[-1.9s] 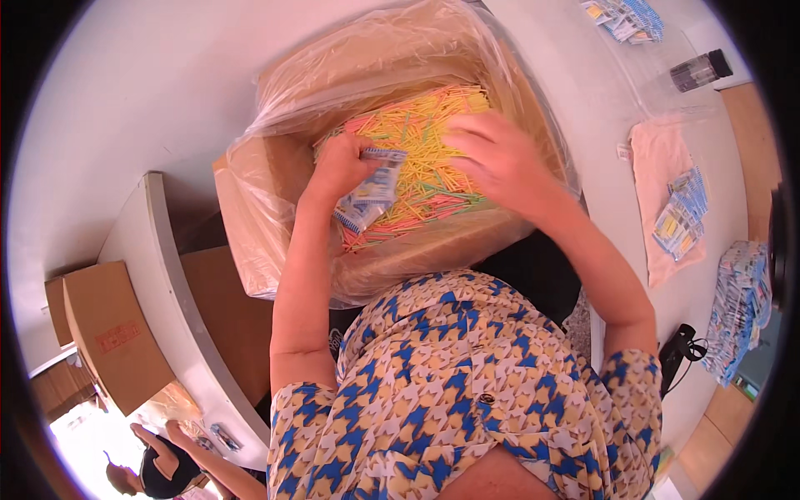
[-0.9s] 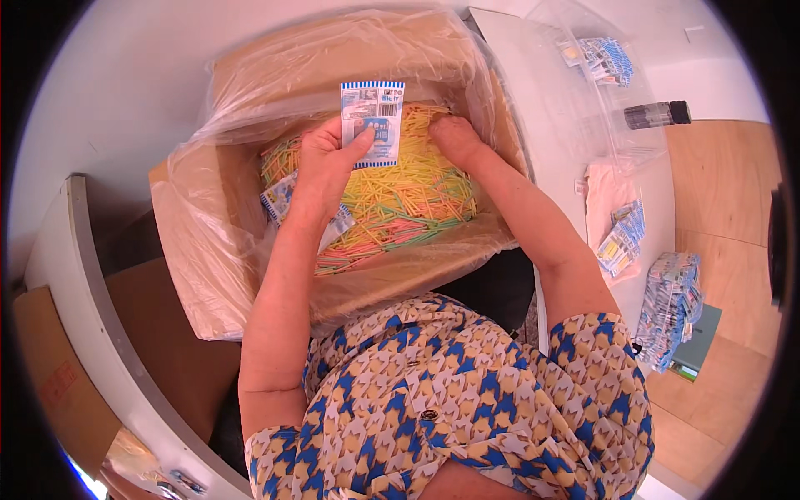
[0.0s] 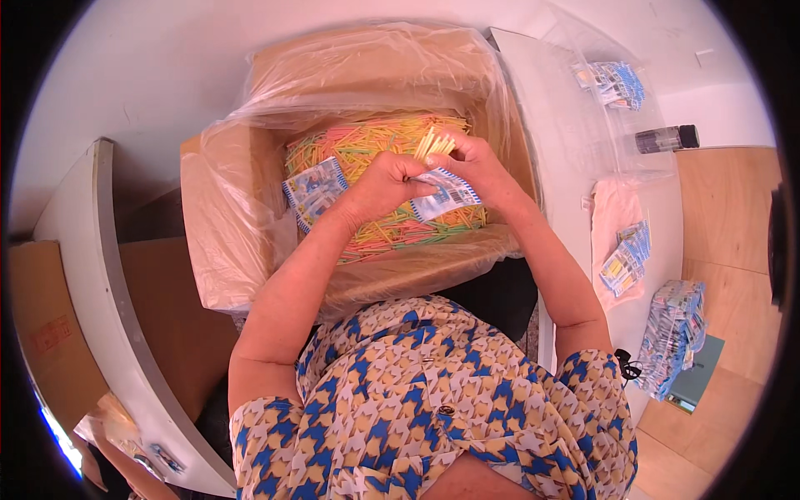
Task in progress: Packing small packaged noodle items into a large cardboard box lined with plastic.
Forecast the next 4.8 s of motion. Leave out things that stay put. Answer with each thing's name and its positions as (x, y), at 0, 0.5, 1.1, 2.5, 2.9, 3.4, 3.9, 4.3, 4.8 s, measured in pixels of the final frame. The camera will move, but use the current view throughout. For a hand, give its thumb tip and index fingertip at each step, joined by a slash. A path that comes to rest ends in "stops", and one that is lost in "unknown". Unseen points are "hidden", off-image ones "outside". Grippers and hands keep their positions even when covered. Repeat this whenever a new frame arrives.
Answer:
blue and white printed packet: (444, 194) (443, 169) (431, 170) (436, 174) (439, 176) (436, 170) (428, 169) (419, 158) (426, 164)
bundle of yellow sticks: (435, 145) (471, 185) (492, 180) (481, 162) (467, 157) (469, 154) (473, 153) (460, 219) (488, 177)
left hand: (433, 194)/(439, 185) (432, 173)/(439, 171) (419, 168)/(423, 167) (421, 173)/(423, 173) (421, 175)/(426, 169) (419, 170)/(422, 167) (415, 166)/(419, 164) (410, 160)/(414, 160) (414, 168)/(420, 161)
right hand: (430, 156)/(429, 151) (461, 166)/(470, 165) (477, 140)/(487, 160) (465, 121)/(477, 144) (457, 123)/(467, 141) (466, 123)/(476, 139) (474, 121)/(480, 140) (446, 199)/(461, 202) (470, 150)/(484, 170)

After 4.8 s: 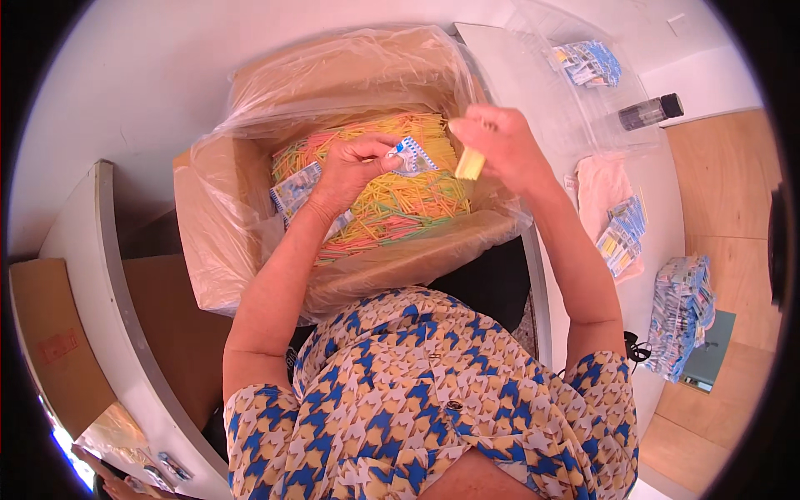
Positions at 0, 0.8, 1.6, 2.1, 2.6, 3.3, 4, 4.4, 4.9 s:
blue and white printed packet: (410, 157) (412, 155) (603, 248) (602, 253) (607, 244) (602, 255) (609, 256) (597, 257) (619, 264)
bundle of yellow sticks: (471, 161) (432, 141) hidden hidden hidden hidden hidden hidden hidden
left hand: (399, 162)/(403, 155) (399, 157)/(407, 158) (570, 245)/(592, 219) (591, 256)/(616, 215) (597, 240)/(617, 185) (599, 262)/(622, 230) (606, 260)/(622, 200) (603, 259)/(627, 225) (618, 248)/(628, 227)
right hand: (450, 136)/(466, 155) (437, 137)/(444, 124) (618, 244)/(624, 236) (625, 256)/(632, 252) (624, 249)/(642, 239) (599, 265)/(639, 244) (605, 273)/(636, 244) (599, 259)/(633, 233) (625, 273)/(637, 261)

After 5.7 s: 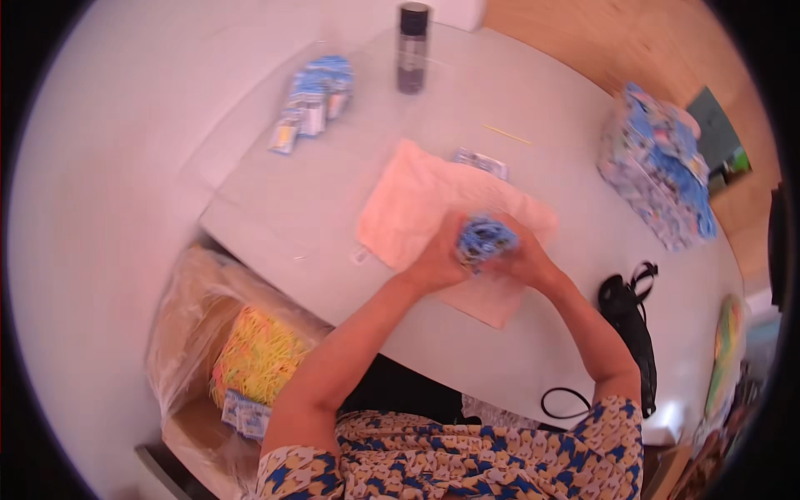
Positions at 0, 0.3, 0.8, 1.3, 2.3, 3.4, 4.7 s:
stack of filled blue and white packets: (485, 241) (481, 242) (272, 143) (273, 122) (267, 144) (268, 152) (268, 152)
left hand: (481, 266)/(471, 214) (483, 267)/(444, 183) (253, 351)/(201, 318) (261, 371)/(229, 351) (267, 365)/(249, 351) (191, 379)/(183, 368) (240, 379)/(238, 371)
right hand: (480, 269)/(479, 210) (470, 270)/(467, 209) (287, 147)/(287, 129) (289, 120)/(308, 108) (292, 141)/(276, 119) (211, 309)/(206, 304) (232, 366)/(230, 356)

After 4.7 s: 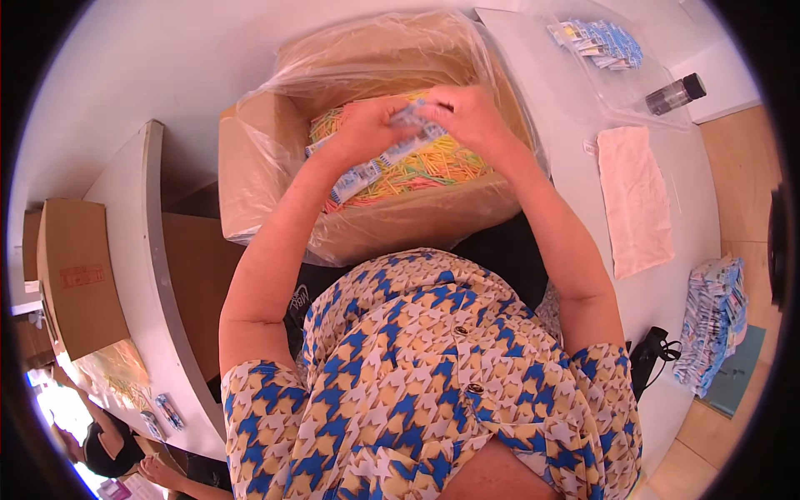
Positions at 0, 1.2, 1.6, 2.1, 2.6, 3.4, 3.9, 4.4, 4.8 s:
blue and white printed packet: (416, 122) (413, 115) (466, 162) (452, 143) (446, 142) (416, 145) (433, 137) (663, 173) (655, 220)
bundle of yellow sticks: hidden hidden (455, 121) (470, 105) (482, 126) hidden hidden hidden hidden
left hand: (415, 137)/(417, 128) (411, 109)/(418, 103) (449, 156)/(455, 149) (447, 151)/(451, 151) (434, 149)/(440, 141) (417, 156)/(421, 161) (427, 154)/(431, 154) (346, 160)/(348, 149) (342, 185)/(331, 151)
right hand: (426, 118)/(431, 110) (484, 141)/(480, 139) (453, 123)/(452, 124) (445, 106)/(454, 107) (465, 93)/(479, 105) (427, 153)/(437, 114) (466, 147)/(484, 111) (670, 175)/(681, 168) (666, 194)/(681, 196)

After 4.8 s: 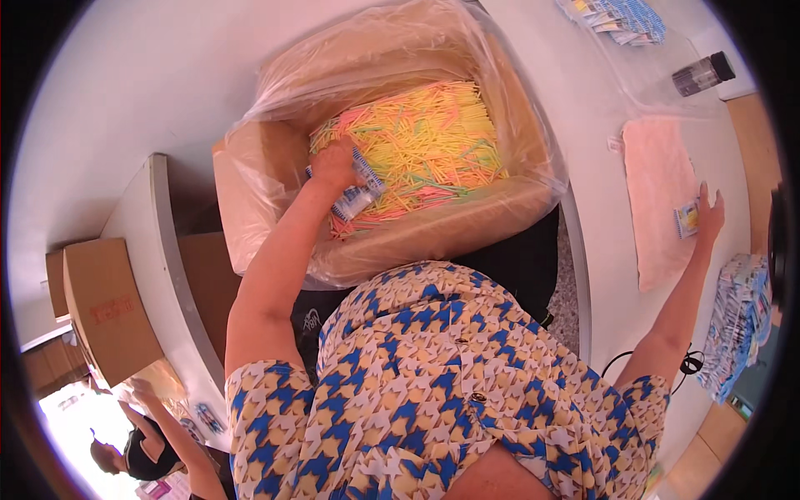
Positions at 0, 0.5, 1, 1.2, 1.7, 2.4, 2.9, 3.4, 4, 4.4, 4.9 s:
blue and white printed packet: (360, 175) (360, 169) (397, 146) (417, 131) (423, 111) (466, 162) (463, 174) (464, 171) (466, 180) (449, 198) (467, 183)
bundle of yellow sticks: hidden hidden hidden hidden hidden (498, 117) (467, 135) (460, 116) (464, 142) (466, 134) (469, 124)
left hand: (358, 182)/(345, 148) (351, 159)/(348, 152) (398, 135)/(401, 129) (422, 119)/(429, 122) (419, 109)/(421, 112) (462, 158)/(469, 155) (462, 165)/(465, 164) (463, 162)/(467, 159) (465, 174)/(467, 174) (449, 196)/(455, 193) (460, 177)/(467, 175)
right hand: (702, 189)/(717, 192) (703, 188)/(700, 200) (573, 114)/(579, 95) (433, 131)/(443, 117) (515, 176)/(518, 159) (496, 142)/(498, 141) (464, 123)/(459, 128) (433, 117)/(451, 116) (446, 113)/(464, 122) (480, 173)/(489, 171) (445, 126)/(470, 129)

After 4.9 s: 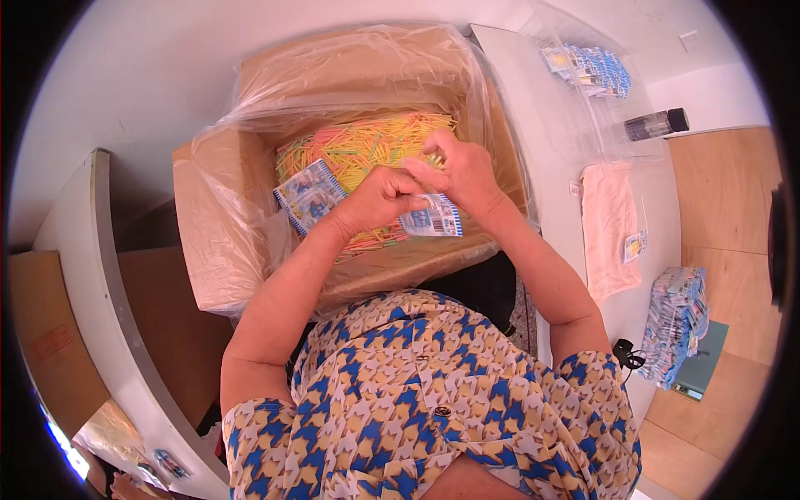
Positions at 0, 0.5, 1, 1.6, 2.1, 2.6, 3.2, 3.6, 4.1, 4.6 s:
blue and white printed packet: (431, 216) (415, 180) (408, 171) (423, 183) (415, 175) (488, 173) (624, 239) (629, 245) stops
bundle of yellow sticks: (436, 160) (474, 157) (446, 228) (446, 174) (431, 148) hidden hidden hidden hidden hidden
blue and white printed packet: hidden hidden hidden hidden hidden hidden (305, 198) (329, 180) (380, 145) (385, 132)
left hand: (421, 208)/(427, 206) (405, 174)/(409, 173) (403, 167)/(410, 169) (412, 189)/(419, 178) (403, 184)/(410, 180) (363, 192)/(360, 187) (297, 198)/(295, 165) (313, 167)/(315, 165) (370, 140)/(378, 139) (374, 133)/(376, 134)
right hand: (415, 161)/(435, 164) (464, 129)/(476, 142) (434, 219)/(442, 217) (426, 148)/(441, 162) (411, 150)/(424, 143) (507, 175)/(505, 155) (633, 236)/(637, 234) (498, 162)/(499, 148) (401, 140)/(410, 139) (434, 203)/(444, 181)

